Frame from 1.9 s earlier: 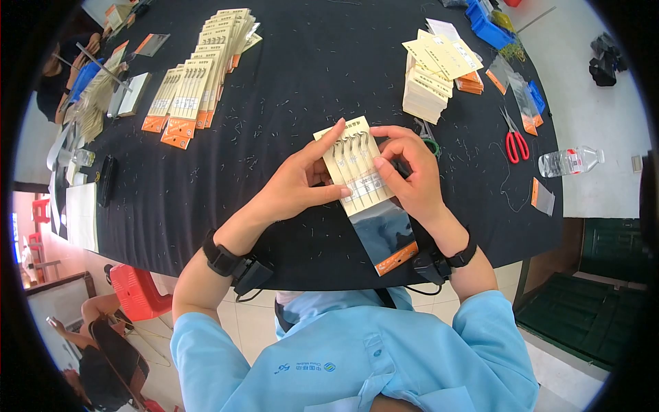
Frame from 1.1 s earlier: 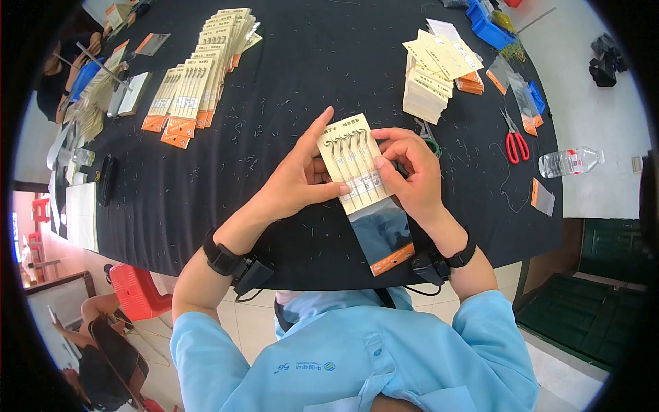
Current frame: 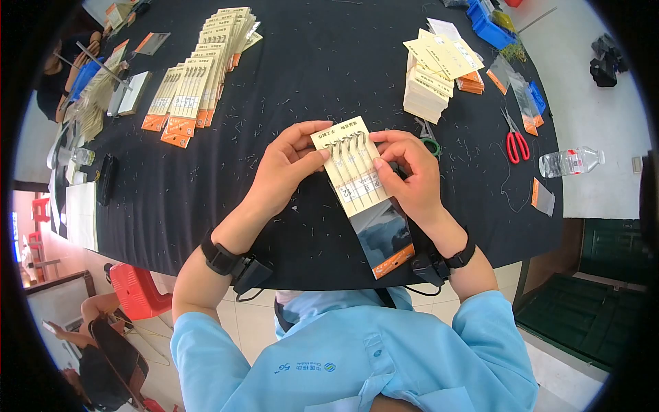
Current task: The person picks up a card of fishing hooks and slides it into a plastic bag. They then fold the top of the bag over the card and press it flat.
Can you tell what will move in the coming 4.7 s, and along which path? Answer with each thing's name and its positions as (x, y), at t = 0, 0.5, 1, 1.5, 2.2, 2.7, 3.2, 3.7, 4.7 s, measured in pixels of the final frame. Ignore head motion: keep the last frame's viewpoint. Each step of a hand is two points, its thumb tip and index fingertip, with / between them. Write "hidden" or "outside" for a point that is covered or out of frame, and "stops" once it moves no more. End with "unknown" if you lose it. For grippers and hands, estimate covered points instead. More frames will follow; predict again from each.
cream card of fishing hooks: (351, 167) (351, 167) (351, 167) (350, 169) (349, 170) (350, 169) (350, 168) (354, 170) (364, 183)

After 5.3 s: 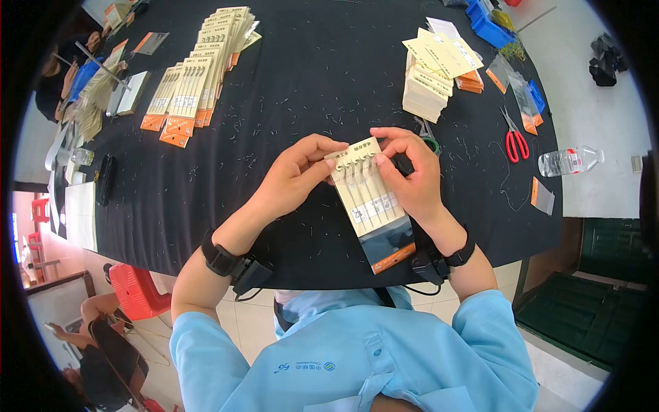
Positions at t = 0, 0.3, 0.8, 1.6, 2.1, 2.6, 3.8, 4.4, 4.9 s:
left hand: (333, 161)/(345, 149) (335, 163)/(340, 153) (337, 167)/(339, 153) (332, 165)/(339, 151) (338, 169)/(338, 153) (334, 172)/(338, 151) (333, 174)/(338, 155) (335, 159)/(334, 138) (344, 173)/(327, 132)

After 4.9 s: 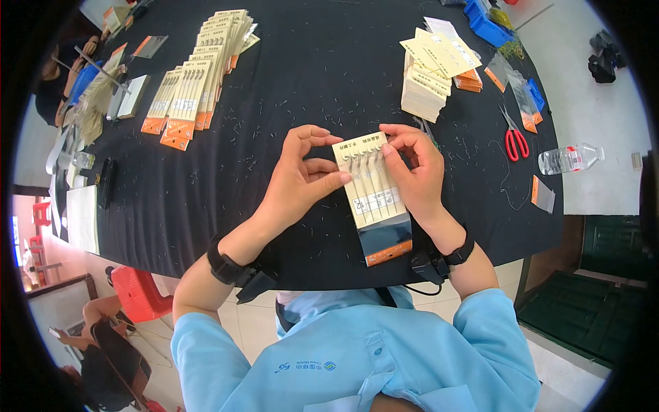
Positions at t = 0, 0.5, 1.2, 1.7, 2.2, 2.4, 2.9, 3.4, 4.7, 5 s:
cream card of fishing hooks: (371, 180) (362, 174) (353, 178) (352, 178) (354, 179) (355, 189) (355, 206) stops
clear plastic bag with orange header: (379, 211) (365, 209) (355, 215) (350, 215) (350, 217) (345, 227) (339, 236) stops
left hand: (344, 174)/(326, 133) (345, 179)/(332, 139) (338, 173)/(330, 150) (338, 175)/(334, 159) (334, 171)/(341, 165) (338, 178)/(345, 175) (343, 192)/(350, 191) (343, 195)/(351, 194) stops
right hand: (386, 149)/(391, 147) (385, 149)/(389, 147) (373, 161)/(380, 156) (373, 162)/(378, 153) (379, 164)/(381, 159) (388, 150)/(389, 142) (366, 173)/(364, 165) (365, 183)/(365, 177) (366, 184)/(365, 175) (364, 185)/(362, 172)

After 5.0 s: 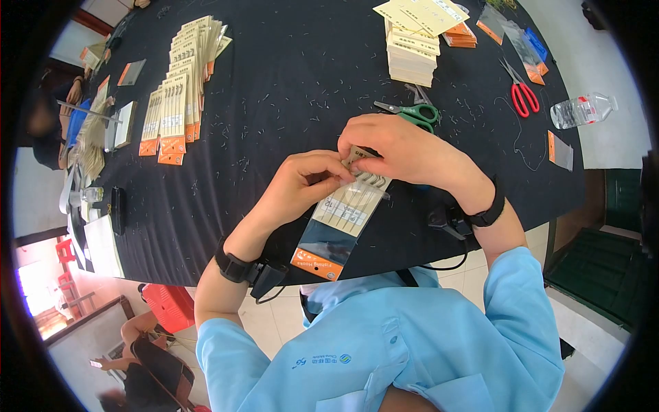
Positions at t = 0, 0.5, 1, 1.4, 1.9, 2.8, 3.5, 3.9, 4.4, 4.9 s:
right hand: (357, 168)/(351, 155) (357, 157)/(342, 139) (359, 162)/(341, 139) (361, 164)/(342, 140) (360, 163)/(344, 141) (358, 159)/(342, 137) (357, 158)/(351, 146) (357, 166)/(353, 159) stops

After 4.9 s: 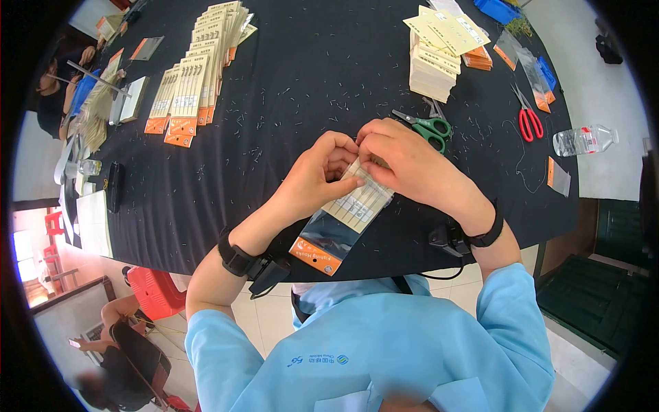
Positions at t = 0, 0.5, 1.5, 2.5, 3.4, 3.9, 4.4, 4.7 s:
left hand: (361, 181)/(356, 152) (361, 181)/(356, 152) (361, 187)/(360, 167) stops
right hand: (370, 164)/(372, 160) (374, 167)/(375, 160) (377, 168)/(376, 162) (384, 161)/(383, 154) (377, 168)/(377, 160) (378, 167)/(377, 160) (380, 163)/(380, 157) (384, 156)/(386, 150)

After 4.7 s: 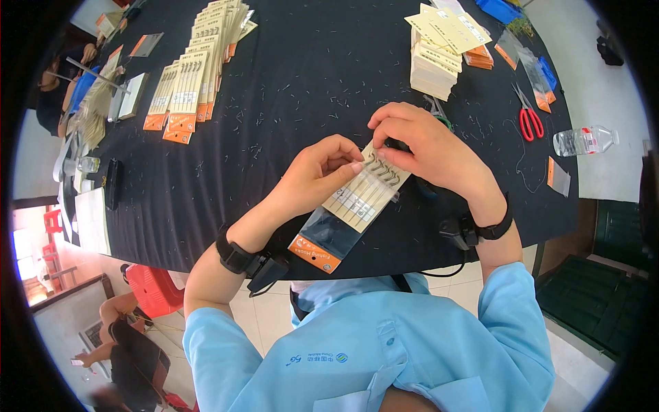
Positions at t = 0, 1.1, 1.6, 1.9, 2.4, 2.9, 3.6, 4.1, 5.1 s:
right hand: (385, 153)/(387, 148) (382, 162)/(378, 154) (378, 165)/(376, 157) (374, 163)/(376, 157) (373, 163)/(376, 157) (377, 161)/(378, 156) (377, 161)/(379, 154) (380, 163)/(381, 156) (380, 166)/(382, 161)

